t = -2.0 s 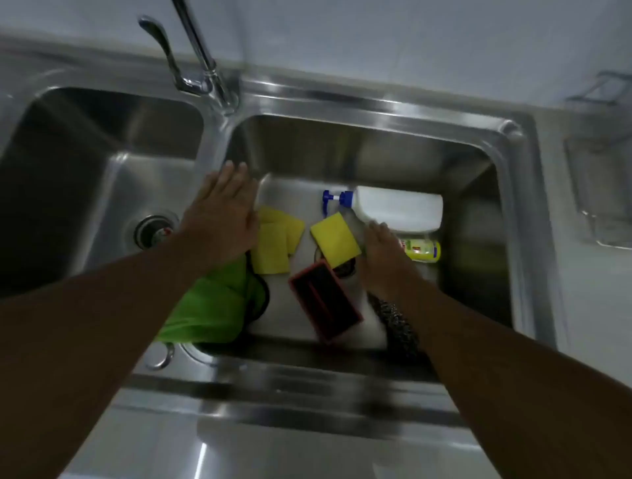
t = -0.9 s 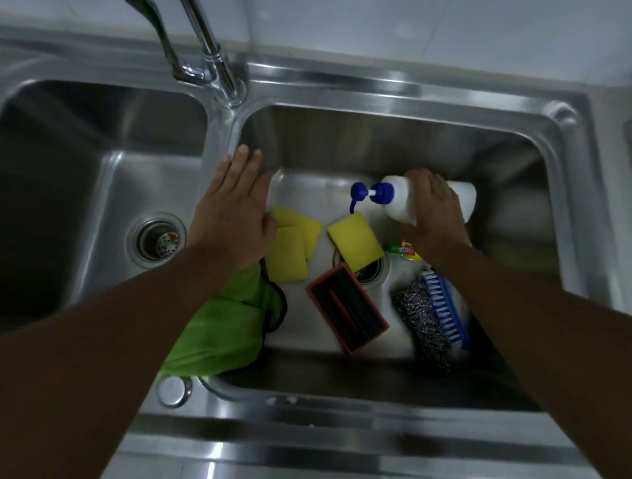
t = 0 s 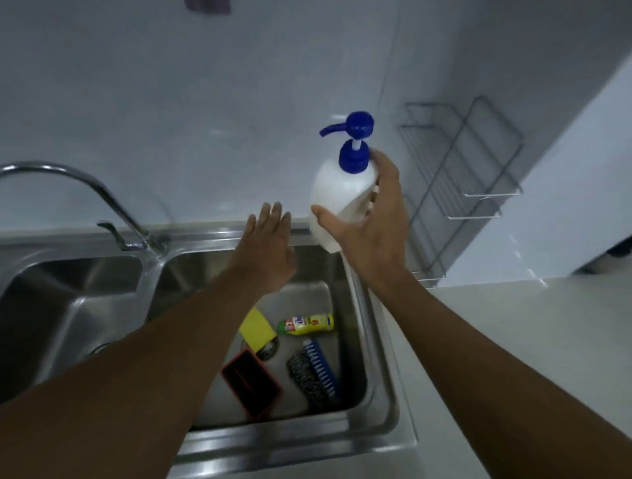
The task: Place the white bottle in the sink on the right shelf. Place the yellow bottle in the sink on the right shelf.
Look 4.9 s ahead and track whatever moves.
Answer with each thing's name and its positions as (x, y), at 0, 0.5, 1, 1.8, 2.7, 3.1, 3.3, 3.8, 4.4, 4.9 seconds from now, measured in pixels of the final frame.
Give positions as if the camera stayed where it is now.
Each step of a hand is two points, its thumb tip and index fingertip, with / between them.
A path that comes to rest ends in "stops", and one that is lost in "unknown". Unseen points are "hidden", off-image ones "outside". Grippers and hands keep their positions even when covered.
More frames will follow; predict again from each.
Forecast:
white bottle with blue pump: (344, 193) (508, 54) (487, 98) (450, 72) (460, 54) stops
yellow bottle with green cap: (307, 324) (307, 324) (307, 324) (307, 324) (307, 324) (307, 324) (307, 324) (314, 326) (313, 271) (456, 69)
left hand: (290, 244)/(285, 206) (428, 175)/(414, 140) (454, 173)/(430, 144) (446, 168)/(428, 142) (270, 253)/(262, 235) (201, 319)/(190, 295) (182, 327)/(173, 298) (176, 330)/(170, 304) (224, 308)/(218, 276) (363, 193)/(352, 154)
right hand: (315, 209)/(371, 153) (468, 61)/(571, 1) (461, 91)/(540, 47) (443, 103)/(457, 34) (309, 247)/(302, 218) (289, 336)/(284, 309) (286, 339)/(283, 313) (293, 330)/(289, 318) (295, 266)/(313, 254) (446, 36)/(480, 36)

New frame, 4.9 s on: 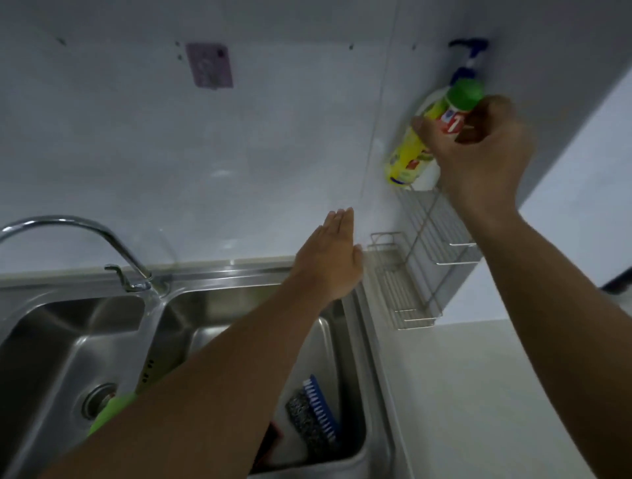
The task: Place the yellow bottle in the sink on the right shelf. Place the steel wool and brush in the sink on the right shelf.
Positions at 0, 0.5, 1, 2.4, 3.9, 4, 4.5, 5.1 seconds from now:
yellow bottle with green cap: (433, 135) (431, 169) (427, 164) hidden (426, 160) stops
steel wool scrubber: (306, 423) hidden hidden (300, 411) (288, 312) (291, 300) (374, 225) (422, 209)
blue and white scrub brush: (322, 410) (322, 410) (322, 410) (311, 393) (364, 308) (361, 302) (470, 182) (453, 205)
left hand: (354, 242)/(344, 205) (444, 225)/(415, 190) (444, 227)/(418, 193) (301, 437)/(297, 426) (298, 290)/(282, 272) (302, 280)/(284, 263) (368, 211)/(378, 212) (426, 194)/(417, 172)
right hand: (418, 117)/(448, 114) (415, 150)/(444, 148) (420, 178)/(431, 168) (316, 404)/(314, 403) (365, 303)/(356, 302) (358, 300)/(353, 292) (471, 194)/(475, 187) (467, 222)/(468, 216)

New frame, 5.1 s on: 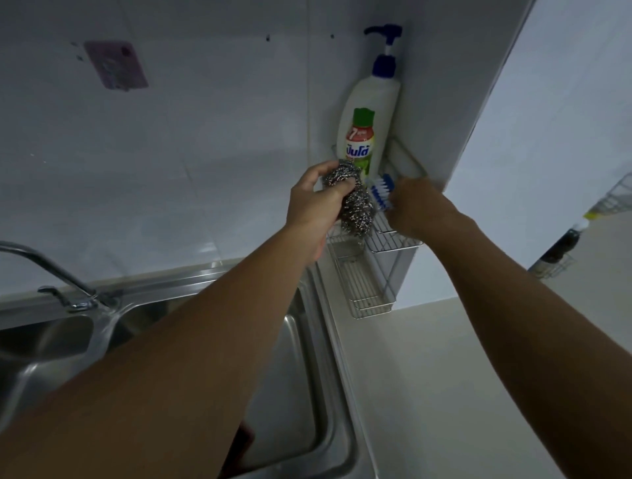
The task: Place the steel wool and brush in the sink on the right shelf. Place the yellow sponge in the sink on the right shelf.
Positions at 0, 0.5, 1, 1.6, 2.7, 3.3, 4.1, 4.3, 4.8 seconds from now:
steel wool scrubber: (352, 200) (376, 192) (377, 206) (374, 210) stops
blue and white scrub brush: (384, 193) (397, 200) (390, 190) (401, 204) stops
yellow sponge: (227, 375) (227, 375) (227, 375) (227, 375) (222, 370) (225, 349) (153, 344) (146, 346) (102, 367)
yellow sponge: hidden hidden hidden hidden (172, 397) (159, 383) (114, 364) (107, 367) (77, 385)
left hand: (353, 185)/(344, 163) (395, 214)/(383, 174) (373, 211)/(371, 201) (211, 302)/(202, 286) (165, 399)/(155, 382) (158, 380)/(148, 365) (89, 331)/(124, 339) (79, 330)/(123, 337) (60, 357)/(63, 354)
right hand: (398, 209)/(401, 203) (416, 219)/(402, 205) (400, 223)/(385, 212) (268, 282)/(242, 250) (205, 387)/(214, 363) (203, 365)/(214, 344) (114, 366)/(133, 336) (104, 371)/(127, 337) (139, 341)/(130, 330)

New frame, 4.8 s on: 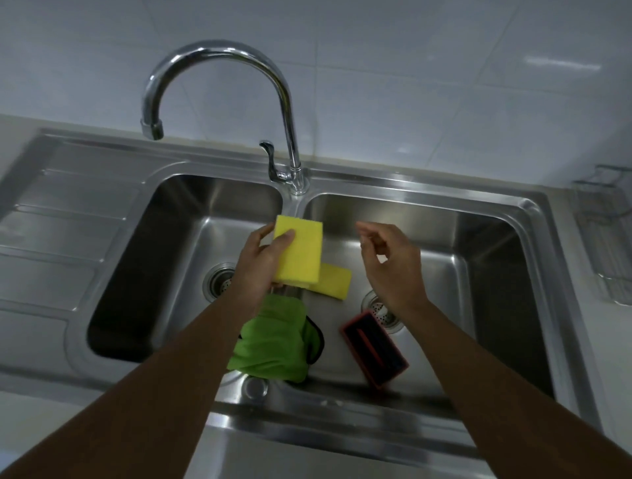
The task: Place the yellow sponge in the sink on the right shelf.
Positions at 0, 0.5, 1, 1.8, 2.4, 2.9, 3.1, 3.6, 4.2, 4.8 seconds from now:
yellow sponge: (298, 249) (290, 267) (292, 268) (298, 263) (307, 260) (429, 240) (516, 228) outside outside outside
yellow sponge: (295, 263) hidden hidden hidden (298, 262) (413, 240) (495, 230) outside outside outside
yellow sponge: (331, 281) (329, 278) (332, 288) (337, 247) (334, 260) (459, 235) (550, 226) outside outside outside
left hand: (289, 228)/(277, 224) (270, 260)/(268, 247) (270, 266)/(269, 248) (282, 257)/(271, 237) (307, 258)/(303, 229) (405, 227)/(415, 216) (483, 223)/(496, 213) (620, 285)/outside outside (553, 262)/(561, 220)
right hand: (368, 239)/(360, 224) (346, 297)/(335, 276) (341, 308)/(338, 283) (327, 265)/(346, 234) (315, 281)/(340, 244) (408, 269)/(461, 206) (494, 261)/(557, 195) outside outside (624, 249)/outside

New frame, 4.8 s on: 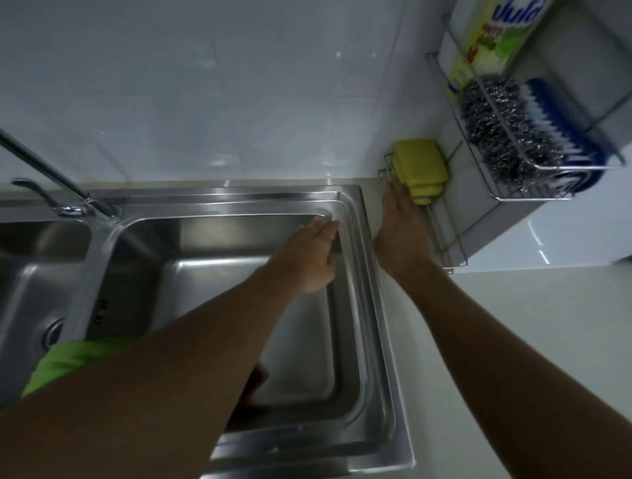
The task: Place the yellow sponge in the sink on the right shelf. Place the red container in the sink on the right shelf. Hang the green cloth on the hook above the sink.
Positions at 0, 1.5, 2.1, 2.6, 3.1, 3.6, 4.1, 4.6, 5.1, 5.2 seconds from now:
red and black container: (254, 382) (207, 376) (252, 302) (420, 239) (425, 238) (417, 236) stops
green cloth with black trim: (69, 362) (69, 362) (69, 362) (69, 362) (69, 362) (69, 362) (69, 362) (69, 362) (60, 398) (62, 393)
left hand: (327, 253)/(334, 212) (119, 353)/(99, 302) (185, 336)/(167, 292) (331, 283)/(330, 236) (395, 257)/(403, 215) (377, 257)/(384, 216) (222, 301)/(216, 265) (20, 438)/(6, 387) (21, 436)/(12, 391) (11, 420)/outside
right hand: (388, 230)/(389, 182) (205, 367)/(200, 342) (266, 296)/(256, 263) (437, 223)/(429, 204) (423, 218)/(416, 203) (404, 227)/(421, 203) (278, 284)/(277, 246) (43, 384)/(37, 337) (29, 407)/(56, 375) (35, 410)/(65, 394)

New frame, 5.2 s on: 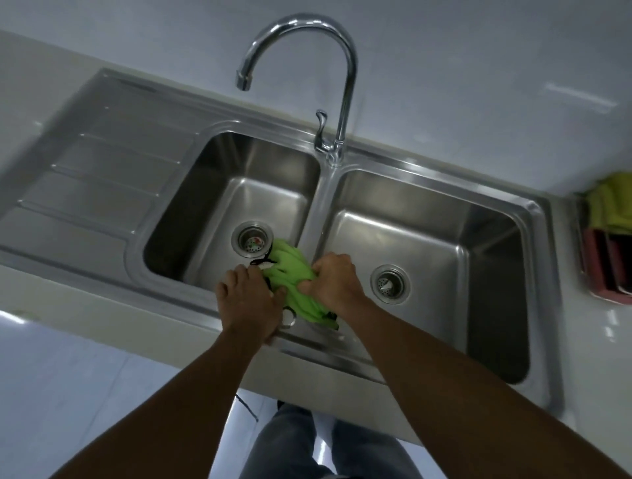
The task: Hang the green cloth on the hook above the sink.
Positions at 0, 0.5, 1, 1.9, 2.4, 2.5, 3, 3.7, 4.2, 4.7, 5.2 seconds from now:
green cloth with black trim: (294, 281) (340, 261) (415, 252) (469, 225) (483, 182) (498, 155) (514, 95) (505, 114) (480, 119) (490, 118) (479, 113)
left hand: (280, 286)/(257, 280) (349, 221)/(348, 228) (436, 198)/(444, 203) (520, 111)/(513, 139) (596, 47)/(595, 52) (617, 19)/(621, 18) outside outside (481, 71)/(467, 81) (435, 73)/(426, 72) (431, 68)/(420, 72)
right hand: (298, 286)/(314, 283) (367, 292)/(375, 276) (477, 195)/(469, 197) (543, 150)/(536, 147) outside/(631, 30) outside outside outside (550, 118)/(552, 126) (600, 117)/(596, 115) (592, 113)/(588, 111)

